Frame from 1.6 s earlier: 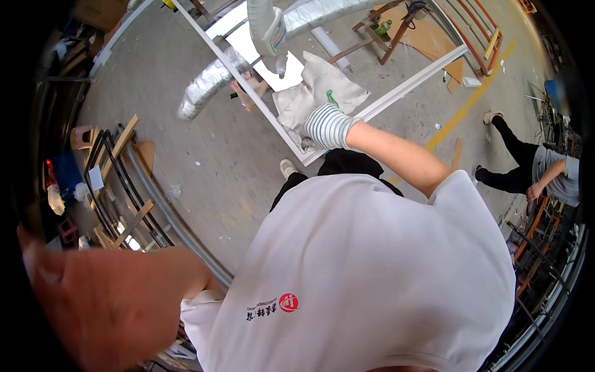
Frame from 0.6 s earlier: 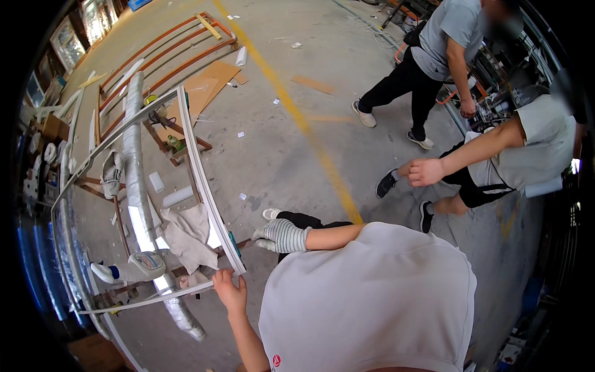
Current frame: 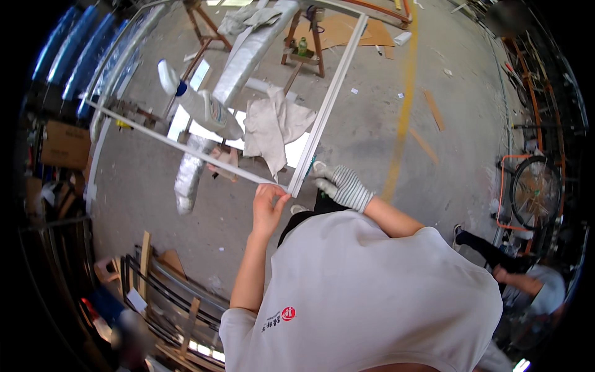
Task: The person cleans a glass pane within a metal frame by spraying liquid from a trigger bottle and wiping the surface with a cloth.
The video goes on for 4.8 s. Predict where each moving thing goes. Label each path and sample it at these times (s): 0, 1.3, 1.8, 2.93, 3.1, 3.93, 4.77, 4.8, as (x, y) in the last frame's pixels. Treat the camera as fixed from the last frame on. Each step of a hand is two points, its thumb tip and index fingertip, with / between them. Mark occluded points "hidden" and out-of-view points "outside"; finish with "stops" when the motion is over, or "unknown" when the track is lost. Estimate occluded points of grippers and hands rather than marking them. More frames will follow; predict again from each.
metal scraper with green cord loop: (314, 173) (291, 186) stops
left hand: (288, 195)/(282, 194) (314, 209)/(316, 212) (308, 210)/(309, 213) (311, 208)/(312, 212) (311, 208)/(311, 211) (307, 206)/(308, 208) stops
right hand: (318, 182)/(314, 178) (290, 180)/(287, 181) (288, 176)/(286, 176) (291, 177)/(291, 177) (296, 179)/(294, 177) (293, 173)/(289, 176) (298, 177)/(293, 179) (296, 177)/(292, 180)

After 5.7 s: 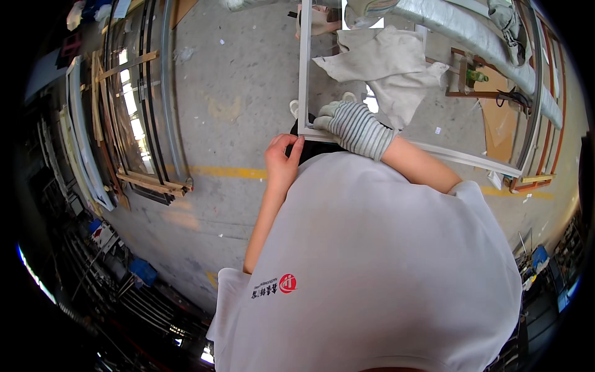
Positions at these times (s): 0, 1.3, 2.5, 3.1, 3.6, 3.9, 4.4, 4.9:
metal scraper with green cord loop: (314, 122) (321, 121) (314, 119) (319, 119) (316, 118) (325, 116) (349, 120) (339, 117)
left hand: (301, 139)/(297, 143) (301, 136)/(296, 140) (301, 140)/(296, 142) (301, 142)/(296, 143) (297, 140)/(292, 139) (306, 139)/(299, 128) (304, 132)/(293, 133) (292, 131)/(290, 128)
right hand: (334, 129)/(324, 122) (329, 120)/(327, 115) (322, 117)/(319, 113) (323, 116)/(321, 112) (324, 117)/(320, 112) (334, 111)/(329, 106) (351, 126)/(349, 117) (339, 119)/(338, 115)

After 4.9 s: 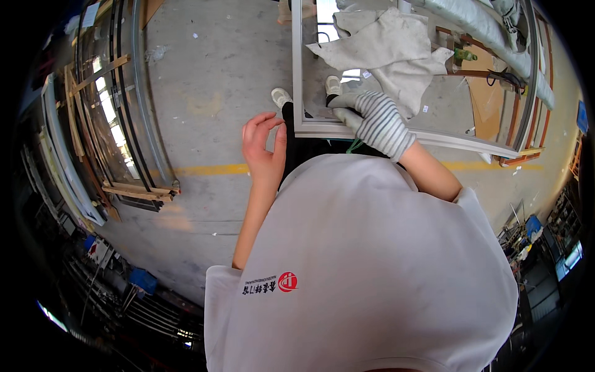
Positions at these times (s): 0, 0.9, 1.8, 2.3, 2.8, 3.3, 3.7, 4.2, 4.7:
metal scraper with green cord loop: (337, 110) (335, 114) (350, 109) (327, 138) (305, 113) (305, 107) stops
left hand: (284, 128)/(282, 125) (265, 117)/(263, 122) (315, 138)/(323, 113) (316, 145)/(307, 138) (289, 132)/(283, 128) (285, 129)/(280, 126) (288, 122)/(283, 122) stops
right hand: (337, 111)/(334, 107) (344, 115)/(340, 107) (363, 108)/(356, 102) (340, 135)/(336, 128) (315, 111)/(305, 103) (312, 104)/(308, 93) (312, 112)/(306, 101) (310, 105)/(314, 100) (317, 102)/(318, 99)

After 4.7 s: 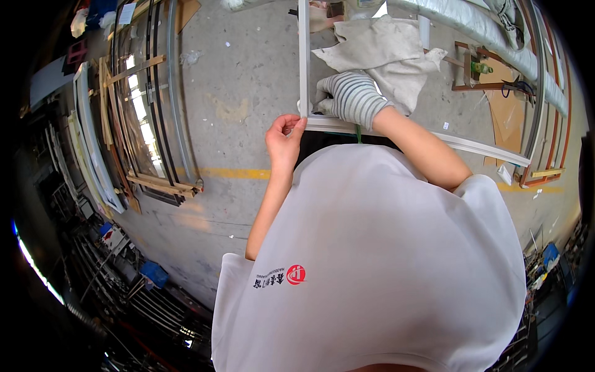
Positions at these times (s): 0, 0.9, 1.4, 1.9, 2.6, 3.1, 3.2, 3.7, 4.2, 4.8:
metal scraper with green cord loop: (317, 108) (319, 109) (315, 107) (315, 109) (327, 103) (339, 105) (333, 113) (320, 106) (336, 103) (315, 107)
left hand: (303, 120)/(298, 119) (304, 119)/(299, 118) (304, 119)/(299, 116) (303, 119)/(297, 118) (313, 108)/(311, 105) (265, 109)/(260, 113) (271, 112)/(266, 113) (276, 118)/(270, 112) (312, 121)/(309, 118) (280, 117)/(276, 121)
right hand: (325, 102)/(327, 100) (323, 107)/(328, 102) (321, 107)/(324, 100) (320, 107)/(323, 104) (336, 104)/(334, 96) (338, 105)/(332, 97) (337, 110)/(329, 105) (328, 104)/(325, 100) (341, 101)/(339, 98) (327, 102)/(326, 99)

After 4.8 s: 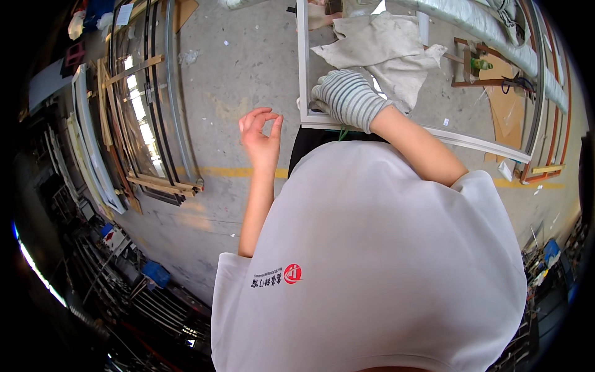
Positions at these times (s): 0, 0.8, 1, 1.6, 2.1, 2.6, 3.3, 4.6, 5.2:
metal scraper with green cord loop: (315, 104) (330, 97) (324, 103) (315, 108) (317, 109) (316, 109) (311, 109) (317, 108) (321, 105)
left hand: (280, 115)/(276, 119) (316, 110)/(299, 126) (303, 122)/(295, 131) (285, 126)/(287, 130) (287, 129)/(287, 126) (289, 116)/(290, 128) (293, 126)/(293, 125) stops
right hand: (326, 99)/(326, 96) (333, 91)/(334, 87) (330, 100)/(331, 96) (321, 106)/(319, 104) (318, 108)/(323, 106) (317, 107)/(320, 105) (322, 102)/(322, 100) (320, 107)/(329, 106) (324, 104)/(328, 102)

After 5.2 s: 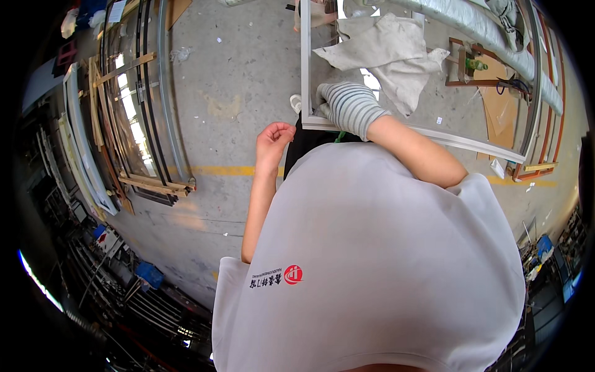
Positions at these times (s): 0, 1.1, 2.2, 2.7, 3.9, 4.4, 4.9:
metal scraper with green cord loop: (321, 105) (334, 51) (322, 91) (322, 96) (414, 185) (468, 179) (526, 164)
off-white wiping cloth: (386, 52) (393, 45) (364, 66) (364, 64) (420, 103) (468, 114) (506, 105)
left hand: (292, 129)/(292, 127) (301, 115)/(297, 111) (292, 137)/(291, 134) (293, 135)/(292, 131) (397, 130)/(425, 110) (450, 134)/(472, 127) (506, 126)/(518, 111)
right hand: (324, 104)/(328, 102) (347, 59)/(342, 50) (325, 107)/(318, 102) (330, 110)/(320, 105) (417, 190)/(419, 183) (470, 184)/(470, 178) (527, 169)/(528, 165)

